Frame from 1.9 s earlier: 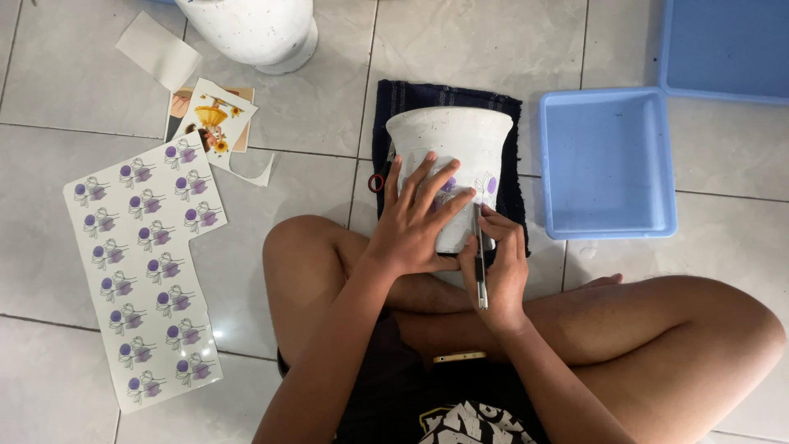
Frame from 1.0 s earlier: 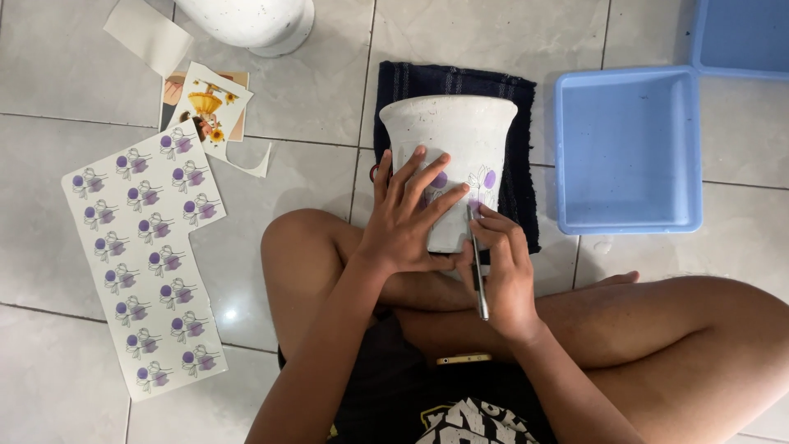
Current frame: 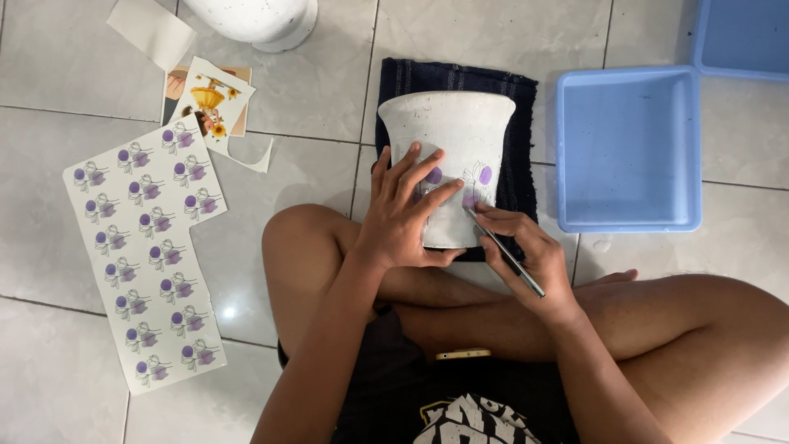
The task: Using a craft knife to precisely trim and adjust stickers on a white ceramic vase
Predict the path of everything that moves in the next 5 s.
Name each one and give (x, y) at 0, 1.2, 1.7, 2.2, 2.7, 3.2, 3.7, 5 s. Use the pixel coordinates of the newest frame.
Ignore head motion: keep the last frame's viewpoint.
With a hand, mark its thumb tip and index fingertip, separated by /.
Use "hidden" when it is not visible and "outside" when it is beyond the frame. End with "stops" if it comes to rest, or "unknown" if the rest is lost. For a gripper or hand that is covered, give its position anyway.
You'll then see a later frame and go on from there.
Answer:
silver craft knife: (507, 253) (495, 269) (496, 268) (492, 268) (484, 272) (477, 275) (511, 219) (520, 221)
left hand: (464, 246)/(462, 182) (447, 250)/(448, 183) (450, 250)/(451, 182) (454, 248)/(454, 184) (455, 246)/(459, 185) (460, 249)/(461, 185) (440, 251)/(454, 206) (447, 248)/(447, 219)
right hand: (482, 241)/(479, 223) (473, 251)/(473, 230) (479, 251)/(482, 231) (479, 249)/(482, 232) (474, 247)/(481, 237) (472, 249)/(481, 241) (496, 218)/(490, 204) (490, 208)/(493, 221)

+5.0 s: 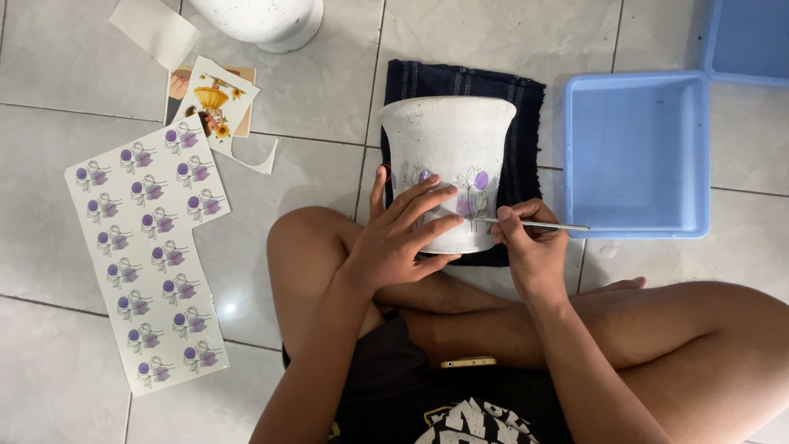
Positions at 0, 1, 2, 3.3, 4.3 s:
silver craft knife: (534, 223) (522, 251) (531, 247) (503, 276) (497, 281)
right hand: (503, 210)/(506, 223) (504, 227)/(506, 245) (505, 226)/(502, 223) (488, 261)/(492, 244) (482, 259)/(486, 246)

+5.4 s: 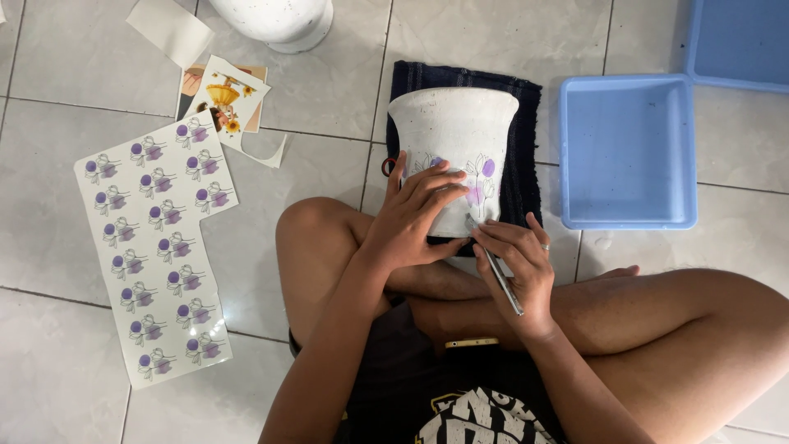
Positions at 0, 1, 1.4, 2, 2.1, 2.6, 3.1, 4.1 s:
silver craft knife: (496, 266) (498, 271) (496, 266) (537, 238) (533, 240) (571, 223) (571, 228) (555, 225)
left hand: (468, 237)/(468, 187) (469, 236)/(469, 187) (467, 233)/(470, 196) (468, 233)/(466, 202) (468, 233)/(464, 203) (472, 235)/(460, 189) (470, 237)/(460, 170) (469, 241)/(472, 185)
right hand: (473, 246)/(473, 231) (474, 246)/(473, 231) (473, 243)/(472, 226) (522, 222)/(521, 208) (517, 223)/(518, 210) (565, 203)/(555, 190) (566, 207)/(557, 197) (548, 203)/(537, 193)

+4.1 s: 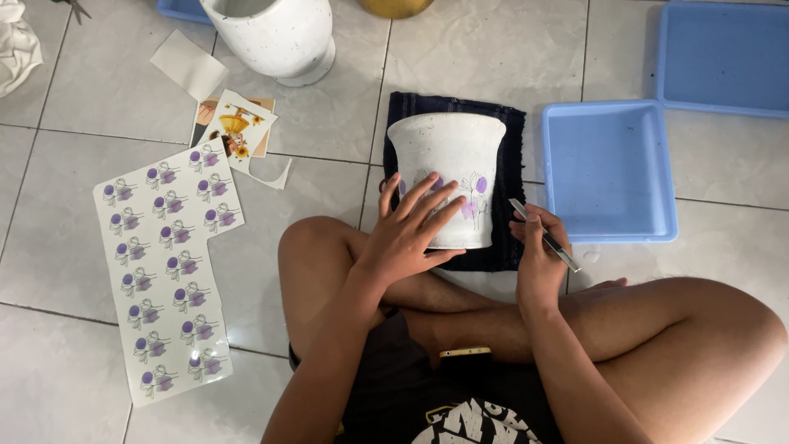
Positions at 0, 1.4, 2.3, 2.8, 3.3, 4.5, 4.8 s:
silver craft knife: (545, 236) (531, 221) (527, 219) stops
left hand: (466, 251)/(466, 197) (473, 246)/(478, 208) (474, 245)/(480, 208) (474, 246)/(476, 200) (474, 246)/(471, 196) (475, 245)/(461, 198) (476, 244)/(454, 194)
right hand: (538, 214)/(528, 206) (519, 212)/(511, 203) (517, 211)/(509, 202) (516, 211)/(509, 201) stops

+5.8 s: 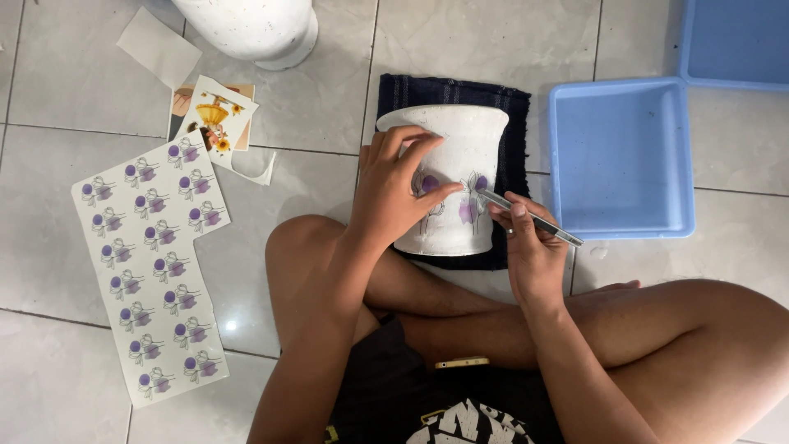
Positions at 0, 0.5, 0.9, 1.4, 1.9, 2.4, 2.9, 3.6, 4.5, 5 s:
white ceramic vase with purple flower stickers: (443, 176) (442, 178) (439, 177) (440, 201) (440, 201) (440, 201) (448, 169) stops
silver craft knife: (530, 217) (527, 216) (538, 213) (693, 127) (690, 103) (680, 81) (626, 160) (571, 174) (544, 181) (535, 178)
left hand: (460, 188)/(444, 140) (458, 187)/(443, 144) (434, 148)/(436, 137) outside outside (477, 79)/(466, 26) (486, 165)/(450, 79) (474, 167)/(441, 70) (468, 174)/(436, 68) (462, 179)/(436, 70)
right hand: (517, 208)/(508, 195) (514, 208)/(506, 195) (524, 203)/(514, 190) (665, 118)/(653, 104) (676, 92)/(655, 86) (681, 60)/(647, 68) (615, 148)/(593, 139) (579, 157)/(546, 151) (531, 167)/(519, 172) (524, 165)/(514, 170)

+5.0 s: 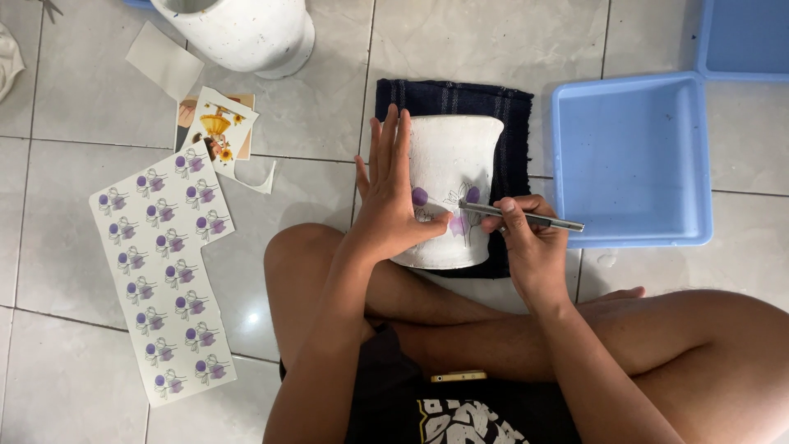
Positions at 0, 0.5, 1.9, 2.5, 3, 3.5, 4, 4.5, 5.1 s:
silver craft knife: (521, 216) (517, 217) (508, 231) (506, 227) (504, 228) (503, 226) (500, 225) (506, 226) (510, 226)
right hand: (509, 202)/(500, 206) (504, 206)/(493, 208) (479, 224)/(483, 217) (482, 221)/(482, 212) (477, 224)/(477, 215) (482, 219)/(481, 216) (474, 222)/(473, 215) (483, 220)/(480, 217) (482, 219)/(479, 218)

